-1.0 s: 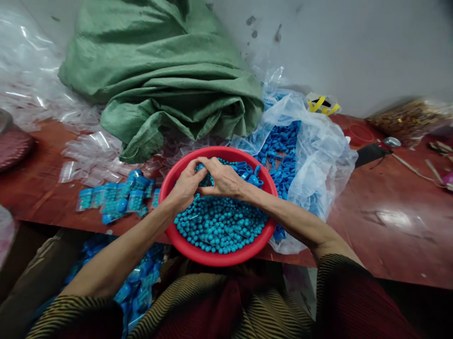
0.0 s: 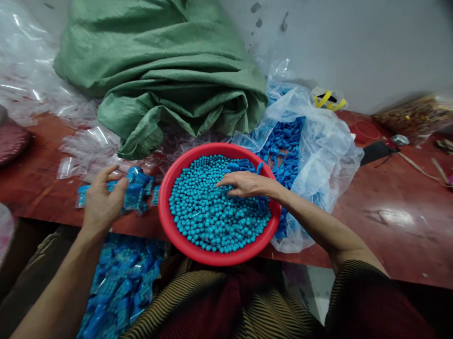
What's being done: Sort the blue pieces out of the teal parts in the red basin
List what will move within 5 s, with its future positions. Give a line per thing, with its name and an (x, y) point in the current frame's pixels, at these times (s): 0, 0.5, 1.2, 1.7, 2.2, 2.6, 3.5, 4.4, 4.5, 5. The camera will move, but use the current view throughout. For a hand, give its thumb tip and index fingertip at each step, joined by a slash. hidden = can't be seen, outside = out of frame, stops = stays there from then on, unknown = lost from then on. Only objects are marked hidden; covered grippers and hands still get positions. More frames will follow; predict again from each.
clear bottle of teal beads: hidden (213, 185) (202, 183) (201, 185) (198, 180) (195, 179) (202, 180) stops
blue plastic cap: hidden hidden hidden hidden hidden (213, 166) (206, 168) (204, 170) (204, 170) (200, 169)
left hand: (133, 178)/(128, 164) (213, 185)/(216, 180) (212, 176)/(210, 173) (213, 178)/(210, 175) (208, 174)/(207, 171) (204, 171)/(202, 168) (212, 172)/(210, 157) (209, 176)/(207, 162) (210, 175)/(208, 162) (211, 164)/(209, 155)
right hand: (226, 194)/(214, 187) (220, 184)/(214, 178) (238, 181)/(240, 181) (224, 168)/(216, 161) (230, 163)/(221, 163) (214, 169)/(214, 169) (214, 170)/(208, 168) (210, 172)/(202, 157) (204, 185)/(199, 161) (195, 188)/(191, 153)

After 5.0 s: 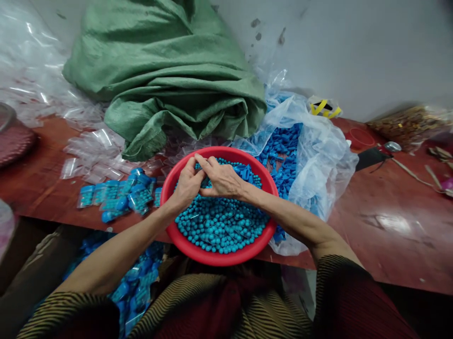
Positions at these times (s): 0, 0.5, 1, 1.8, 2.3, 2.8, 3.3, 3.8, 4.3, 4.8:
clear bottle of teal beads: (204, 181) (172, 192) (138, 204) stops
clear bottle of teal beads: hidden hidden (208, 195) (201, 191) (203, 190) stops
blue plastic cap: hidden hidden hidden (231, 179) (211, 177) (211, 176) (212, 172) (208, 179) stops
left hand: (212, 165)/(210, 156) (164, 183)/(168, 174) (211, 197)/(216, 193) (212, 186)/(209, 179) (215, 185)/(212, 177) (214, 181)/(212, 173) stops
right hand: (196, 188)/(193, 155) (228, 189)/(221, 187) (218, 188)/(222, 182) (233, 188)/(231, 187) (215, 180)/(207, 175) (220, 179)/(210, 174) (221, 180)/(212, 179) (219, 185)/(210, 184) stops

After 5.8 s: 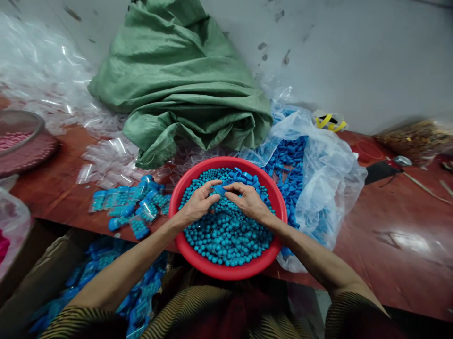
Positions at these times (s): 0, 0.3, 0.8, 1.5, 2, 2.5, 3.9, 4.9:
clear bottle of teal beads: (214, 200) (213, 200) (210, 196) (219, 199) (205, 188) (138, 217) stops
blue plastic cap: (219, 190) (216, 190) (217, 185) (222, 189) (210, 178) hidden hidden hidden
left hand: (223, 196)/(223, 182) (221, 192)/(220, 185) (221, 190)/(221, 184) (230, 192)/(228, 180) (213, 184)/(211, 176) (158, 190)/(154, 177) (224, 190)/(220, 183) (226, 190)/(224, 183)
right hand: (225, 194)/(220, 191) (222, 194)/(217, 196) (229, 186)/(229, 179) (216, 213)/(219, 179) (216, 201)/(214, 176) (222, 229)/(217, 218) (220, 180)/(223, 177) (228, 190)/(221, 183)

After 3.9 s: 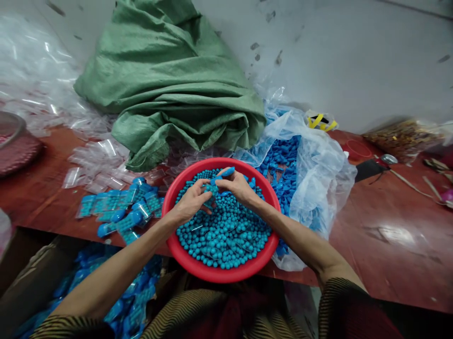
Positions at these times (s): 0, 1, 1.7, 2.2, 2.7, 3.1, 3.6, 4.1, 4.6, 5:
clear bottle of teal beads: (209, 195) (210, 201) (212, 202) (211, 204) (211, 206) (210, 205) (209, 196) (168, 212) (120, 232) (120, 232)
blue plastic cap: (216, 182) (215, 190) (216, 191) (215, 194) (215, 195) (214, 195) (208, 182) (172, 202) (131, 224) (131, 224)
left hand: (218, 192)/(214, 184) (220, 192)/(218, 184) (223, 197)/(218, 185) (223, 202)/(219, 189) (225, 201)/(219, 190) (221, 199)/(217, 188) (221, 184)/(216, 178) (146, 197)/(145, 179) (203, 229)/(207, 222) (202, 217)/(206, 219)
right hand: (213, 181)/(217, 178) (222, 191)/(215, 185) (224, 194)/(216, 187) (224, 198)/(215, 193) (225, 204)/(216, 194) (221, 194)/(215, 183) (202, 206)/(204, 176) (216, 207)/(210, 207) (213, 221)/(208, 220) (213, 223)/(210, 215)

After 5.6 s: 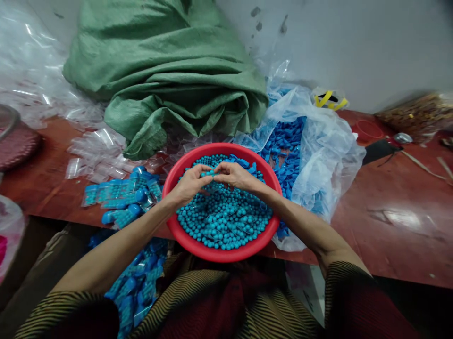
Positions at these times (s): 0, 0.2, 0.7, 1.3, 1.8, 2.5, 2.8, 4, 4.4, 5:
clear bottle of teal beads: (207, 180) (210, 171) (201, 181) (197, 183) (198, 185) (204, 183) (203, 185) (206, 186) (204, 185) (125, 206)
blue plastic cap: hidden hidden hidden (222, 173) (210, 172) (210, 173) (208, 176) (206, 174) (201, 172) hidden
left hand: (216, 178)/(213, 171) (220, 165)/(215, 156) (211, 177)/(209, 175) (209, 180)/(203, 177) (212, 179)/(208, 174) (214, 178)/(212, 165) (211, 180)/(212, 170) (215, 176)/(216, 169) (213, 171)/(209, 169) (128, 178)/(122, 165)
right hand: (213, 179)/(211, 176) (215, 167)/(210, 162) (226, 175)/(221, 177) (218, 177)/(218, 174) (212, 178)/(205, 169) (215, 175)/(216, 178) (215, 178)/(214, 182) (201, 201)/(202, 168) (197, 195)/(197, 166) (197, 212)/(192, 208)

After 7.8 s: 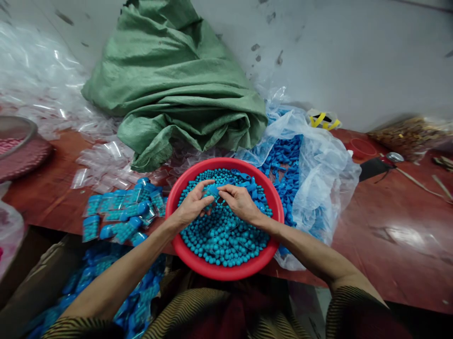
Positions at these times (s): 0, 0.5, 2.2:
left hand: (217, 197)/(216, 182) (214, 193)/(211, 185) (142, 191)/(135, 178)
right hand: (218, 192)/(214, 195) (218, 196)/(211, 194) (233, 236)/(228, 225)

